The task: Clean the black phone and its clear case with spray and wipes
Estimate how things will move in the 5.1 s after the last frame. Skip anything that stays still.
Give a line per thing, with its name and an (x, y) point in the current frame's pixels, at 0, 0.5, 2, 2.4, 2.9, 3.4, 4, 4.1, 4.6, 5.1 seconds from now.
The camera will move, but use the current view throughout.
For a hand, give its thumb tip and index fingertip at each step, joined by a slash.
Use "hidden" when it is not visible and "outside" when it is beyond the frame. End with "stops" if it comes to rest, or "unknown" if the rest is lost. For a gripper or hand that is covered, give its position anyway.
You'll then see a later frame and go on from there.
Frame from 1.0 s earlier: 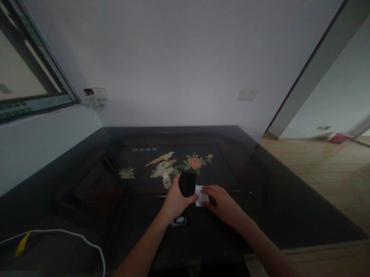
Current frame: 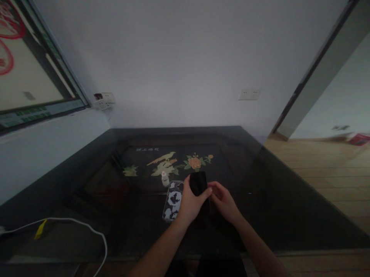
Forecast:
black phone: (200, 192) (195, 179) (168, 202) (180, 202) (187, 197) (188, 202) (188, 207) (187, 207) (189, 202) (189, 200)
clear patterned phone case: (173, 201) (173, 201) (174, 206) (183, 203) hidden hidden (181, 207) (181, 207) (183, 200) (183, 199)
white wipe: (206, 194) (205, 209) (212, 184) stops
left hand: (209, 189)/(196, 175) (202, 172)/(186, 166) (177, 203)/(167, 184) (183, 193)/(174, 184) (189, 191)/(180, 181) (179, 187)/(182, 181) (181, 186)/(182, 191) (181, 185)/(181, 191) (185, 202)/(187, 207) (185, 212)/(187, 210)
right hand: (207, 190)/(206, 188) (206, 209)/(209, 206) (186, 189)/(187, 189) (189, 185)/(188, 183) (189, 185)/(188, 185) (190, 185)/(190, 186) (189, 188)/(186, 186) (188, 188)/(186, 186) (192, 183)/(191, 184) (191, 183)/(191, 185)

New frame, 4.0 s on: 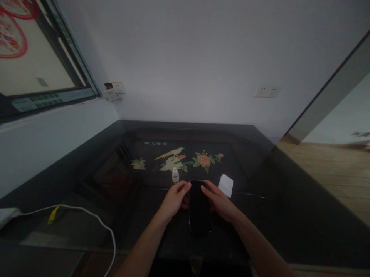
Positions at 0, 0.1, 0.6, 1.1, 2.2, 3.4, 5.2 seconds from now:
black phone: (199, 207) (199, 207) (201, 201) (201, 200) (201, 199) (203, 203) (204, 199)
clear patterned phone case: (200, 209) (200, 209) (202, 202) (202, 201) (202, 200) (203, 204) (206, 201)
left hand: (193, 184)/(193, 189) (193, 184)/(192, 190) (198, 201)/(198, 207) (199, 213)/(199, 210) (214, 219)/(199, 208) (212, 234)/(196, 198) (208, 191)/(195, 181)
right hand: (201, 187)/(197, 184) (201, 186)/(197, 184) (204, 182)/(202, 183) (204, 182)/(202, 184) (204, 181)/(202, 181) (207, 180)/(204, 183) (216, 174)/(209, 177)

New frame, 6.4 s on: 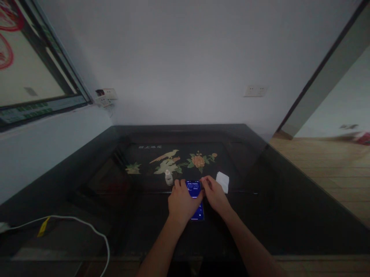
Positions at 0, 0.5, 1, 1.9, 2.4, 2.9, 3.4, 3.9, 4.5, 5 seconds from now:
small clear bottle: (169, 179) (169, 179) (169, 179) (169, 179) (169, 179) (169, 179) (169, 179) (169, 180) (175, 179) (179, 182)
white dropper cap: (168, 173) (168, 173) (168, 173) (168, 173) (168, 173) (168, 173) (168, 173) (168, 173) (174, 173) (180, 175)
left hand: (200, 191)/(187, 182) (202, 189)/(188, 182) (202, 189)/(188, 183) (202, 188)/(189, 183) (197, 190)/(186, 183) (179, 196)/(180, 200) (176, 178)/(173, 181) (172, 181)/(169, 172) (179, 180)/(175, 177) (181, 183)/(179, 179)
right hand: (202, 178)/(201, 184) (204, 177)/(201, 182) (204, 177)/(201, 182) (203, 178)/(200, 183) (204, 178)/(201, 183) (203, 179)/(201, 183) (210, 176)/(210, 177) (216, 182)/(216, 180) (194, 180)/(197, 176) (177, 178)/(177, 177)

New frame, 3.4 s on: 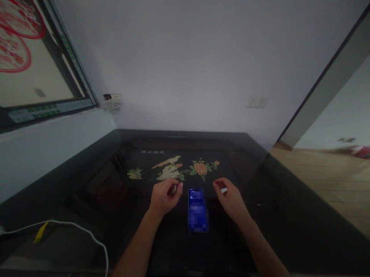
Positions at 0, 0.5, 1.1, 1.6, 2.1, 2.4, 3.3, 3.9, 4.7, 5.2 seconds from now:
small clear bottle: (173, 189) (173, 186) (180, 186) (183, 189) (183, 189) (184, 189) (184, 189) (183, 187) (179, 186) (178, 185)
white dropper cap: (172, 179) (172, 179) (179, 180) (185, 182) (185, 182) (187, 183) (186, 183) (185, 180) (209, 168) (225, 177)
left hand: (181, 185)/(179, 188) (176, 188)/(173, 179) (184, 187)/(180, 184) (186, 190)/(183, 186) (187, 191)/(180, 179) (185, 192)/(181, 179) (185, 192)/(182, 178) (188, 190)/(181, 178) (183, 189)/(178, 178) (183, 187)/(179, 179)
right hand: (215, 184)/(214, 185) (220, 190)/(220, 188) (199, 188)/(202, 183) (182, 185)/(182, 184) (184, 185)/(185, 178) (182, 188)/(184, 179) (183, 188)/(184, 178) (186, 185)/(182, 176) (210, 167)/(208, 165) (227, 175)/(224, 174)

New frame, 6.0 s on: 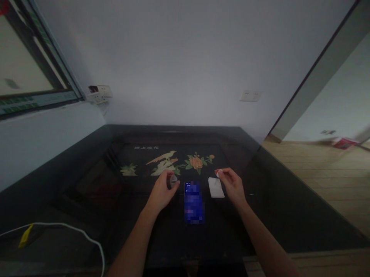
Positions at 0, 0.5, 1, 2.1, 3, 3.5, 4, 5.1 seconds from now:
white dropper cap: (219, 174) (220, 171) (187, 165) (172, 175) stops
left hand: (178, 181)/(175, 175) (178, 181)/(176, 177) (178, 182)/(175, 179) (176, 182)/(176, 176) (178, 184)/(175, 176) (182, 197)/(184, 193) (187, 193)/(188, 187) (185, 189)/(187, 183)
right hand: (219, 172)/(218, 173) (223, 169)/(220, 167) (187, 163)/(186, 161) (171, 174)/(171, 173) (177, 174)/(180, 170) (199, 192)/(198, 192) (201, 195)/(199, 185) (200, 194)/(193, 188)

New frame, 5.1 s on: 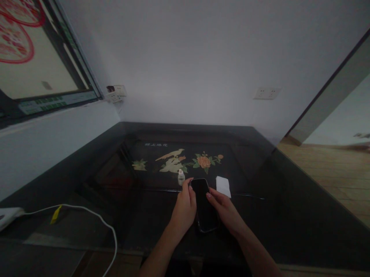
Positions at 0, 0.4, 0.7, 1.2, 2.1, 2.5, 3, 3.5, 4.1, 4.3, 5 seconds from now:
black phone: (204, 205) (204, 206) (204, 207) (208, 209) (205, 201) (212, 191) (216, 202) (216, 199) (217, 196) (217, 198) (213, 200)
clear patterned phone case: (204, 206) (204, 207) (204, 209) (205, 211) (198, 195) (201, 209) (193, 219) (195, 216) (192, 201) (190, 196) (190, 196)
left hand: (192, 187)/(194, 181) (190, 186)/(194, 187) (189, 186)/(195, 192) (197, 189)/(196, 195) (201, 201)/(197, 202) (188, 193)/(191, 194) (186, 190)/(188, 194) (206, 229)/(192, 201) (197, 218)/(195, 197) (213, 225)/(204, 202) (210, 222)/(204, 197)
right hand: (207, 193)/(200, 187) (207, 194)/(200, 186) (207, 195)/(200, 186) (207, 196)/(205, 185) (203, 206)/(197, 191) (212, 194)/(206, 184) (217, 181)/(216, 181) (217, 179)/(213, 172) (211, 175)/(213, 175) (216, 175)/(212, 173) (215, 178)/(212, 178)

